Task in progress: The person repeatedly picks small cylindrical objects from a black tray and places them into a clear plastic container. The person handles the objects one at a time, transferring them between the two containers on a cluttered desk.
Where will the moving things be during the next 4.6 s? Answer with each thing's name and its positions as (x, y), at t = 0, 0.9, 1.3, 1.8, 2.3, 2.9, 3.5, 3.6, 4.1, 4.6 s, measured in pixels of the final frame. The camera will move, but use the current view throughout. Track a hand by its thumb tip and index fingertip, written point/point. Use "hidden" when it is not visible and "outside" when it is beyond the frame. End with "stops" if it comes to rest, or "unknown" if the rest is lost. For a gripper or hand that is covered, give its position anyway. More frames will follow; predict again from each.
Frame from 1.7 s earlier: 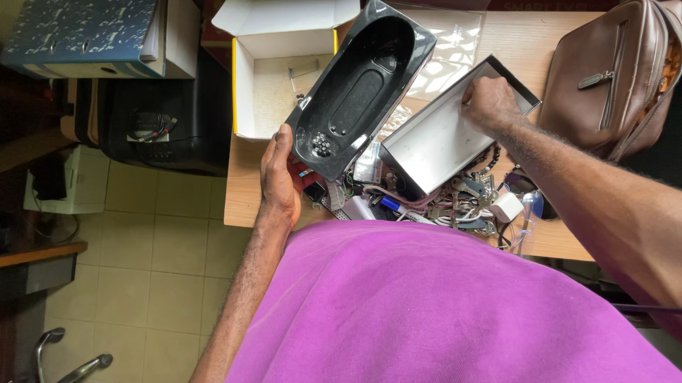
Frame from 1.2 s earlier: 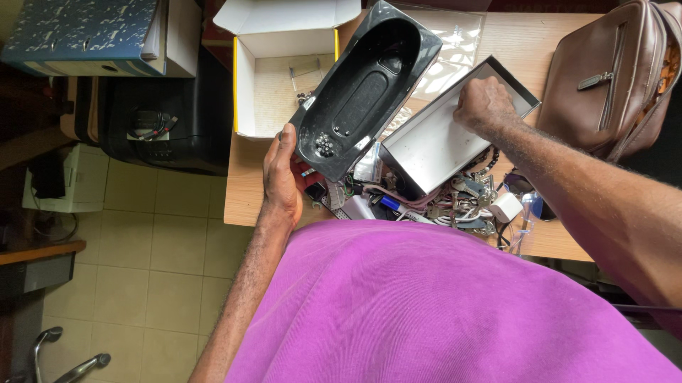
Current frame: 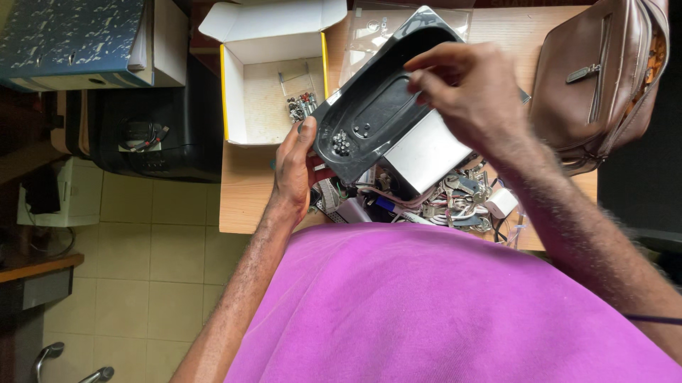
black plastic tray: (382, 98) (455, 106) (455, 109) (460, 111) (450, 133) (449, 144) (435, 140) (436, 139) (429, 140) (435, 137)
black box with white interior: (437, 144) (437, 144) (437, 144) (437, 144) (437, 144) (453, 142) (438, 136) stops
left hand: (308, 121)/(328, 122) (393, 121)/(383, 116) (389, 129)/(384, 117) (389, 138)/(388, 129) (379, 142)/(381, 127) (409, 167)/(401, 151) (391, 171)/(381, 152) (389, 174)/(374, 171) (370, 155)/(372, 139) (353, 166)/(362, 136)
right hand: (423, 73)/(417, 65) (518, 49)/(521, 33) (511, 53)/(514, 37) (511, 54)/(515, 40) (502, 91)/(507, 78) (491, 117)/(494, 111) (465, 147)/(472, 149) (463, 148)/(473, 154) (421, 138)/(417, 126) (396, 159)/(376, 154)

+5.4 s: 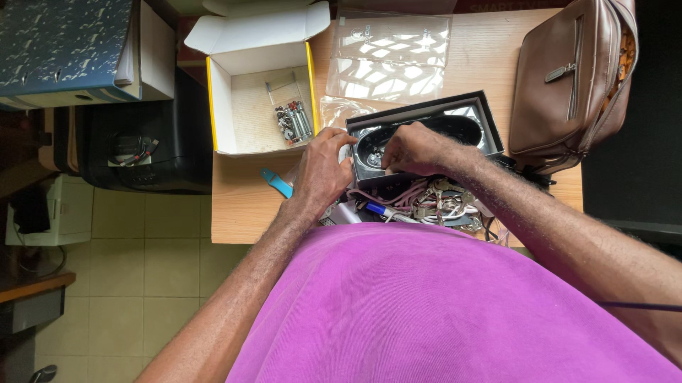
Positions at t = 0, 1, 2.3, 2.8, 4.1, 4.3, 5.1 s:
small metal cylinder: hidden (401, 150) (399, 166) hidden hidden hidden hidden
left hand: (346, 163)/(354, 145) (393, 156)/(397, 142) (398, 169)/(398, 171) (290, 127)/(288, 119) (376, 159)/(379, 149) stops
right hand: (391, 170)/(387, 166) (414, 160)/(409, 151) (403, 176)/(406, 168) (406, 166)/(400, 162) (417, 146)/(429, 133) (407, 155)/(418, 139) (388, 168)/(389, 164)

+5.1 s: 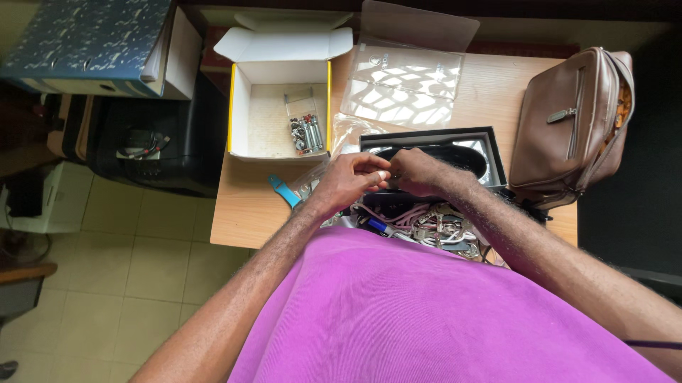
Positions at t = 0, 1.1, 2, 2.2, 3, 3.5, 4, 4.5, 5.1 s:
small metal cylinder: hidden (407, 161) (408, 171) (407, 170) (396, 169) (289, 125) hidden hidden hidden
left hand: (384, 176)/(387, 168) (397, 163)/(403, 153) (402, 179)/(405, 171) (403, 179)/(405, 170) (389, 169)/(397, 161) (285, 129)/(286, 122) (294, 151)/(295, 142) (364, 139)/(371, 147) (360, 140)/(367, 150)
right hand: (392, 184)/(393, 182) (421, 162)/(408, 158) (416, 177)/(411, 177) (415, 177)/(410, 177) (414, 179)/(406, 176) (422, 180)/(412, 175) (421, 182)/(412, 176) (432, 165)/(430, 160) (409, 167)/(412, 153)

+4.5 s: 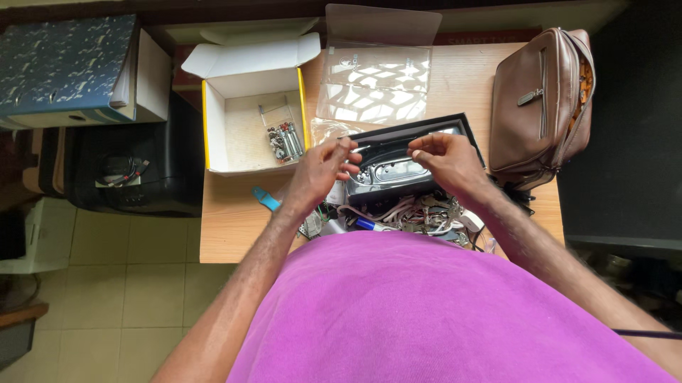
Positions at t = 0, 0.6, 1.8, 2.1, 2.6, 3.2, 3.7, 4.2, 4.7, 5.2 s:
small metal cylinder: hidden hidden hidden (372, 157) (387, 163) (390, 171) hidden hidden hidden hidden
left hand: (344, 139)/(352, 146) (339, 140)/(349, 150) (348, 150)/(353, 157) (358, 154)/(362, 149) (381, 169)/(384, 158) (388, 179)/(387, 174) (351, 150)/(355, 156) (277, 149)/(279, 144) (274, 160)/(277, 154) (370, 147)/(372, 141)
right hand: (413, 157)/(411, 153) (393, 162)/(394, 148) (360, 180)/(364, 176) (384, 153)/(379, 160) (400, 163)/(394, 156) (396, 172)/(392, 168) (398, 167)/(393, 170) (396, 174)/(390, 173) (405, 173)/(398, 170) (415, 143)/(413, 137)

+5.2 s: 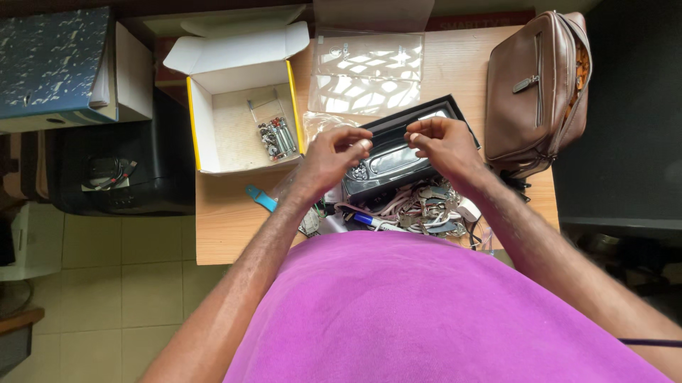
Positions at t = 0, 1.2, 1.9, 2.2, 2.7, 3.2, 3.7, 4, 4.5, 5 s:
small metal cylinder: hidden hidden hidden hidden (377, 153) (376, 158) (376, 157) (374, 162) (263, 135) (264, 138)
left hand: (364, 144)/(366, 137) (364, 156)/(369, 154) (363, 153)/(366, 152) (363, 148)/(367, 145) (371, 156)/(374, 148) (370, 162)/(374, 153) (372, 158)/(374, 156) (371, 160)/(370, 160) (263, 139)/(257, 133) (263, 144)/(260, 137)
right hand: (411, 138)/(408, 133) (367, 180)/(363, 179) (364, 192)/(363, 185) (368, 178)/(369, 174) (380, 158)/(380, 152) (381, 163)/(384, 157) (382, 163)/(381, 158) (378, 170)/(379, 161) (391, 163)/(388, 162) (402, 165)/(397, 165)

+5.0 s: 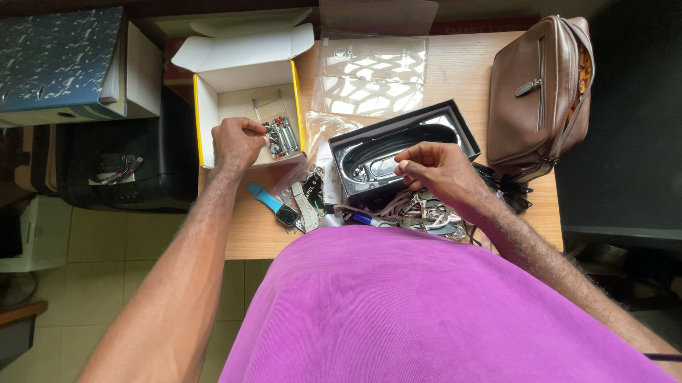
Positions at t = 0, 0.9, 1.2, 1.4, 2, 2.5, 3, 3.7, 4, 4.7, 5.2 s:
left hand: (266, 139)/(263, 132) (345, 151)/(346, 141) (347, 153)/(348, 143) (347, 153)/(348, 144) (346, 153)/(348, 144) (345, 153)/(348, 145) (358, 159)/(362, 154) (373, 167)/(377, 159) (374, 170)/(377, 163) (332, 137)/(333, 135) (270, 152)/(268, 150)
right hand: (405, 162)/(400, 161) (421, 139)/(429, 133) (410, 153)/(410, 154) (385, 166)/(381, 165) (359, 174)/(359, 178) (370, 176)/(359, 179) (381, 156)/(378, 150) (387, 162)/(388, 153) (386, 166)/(387, 157) (393, 150)/(391, 157) (404, 155)/(400, 163)

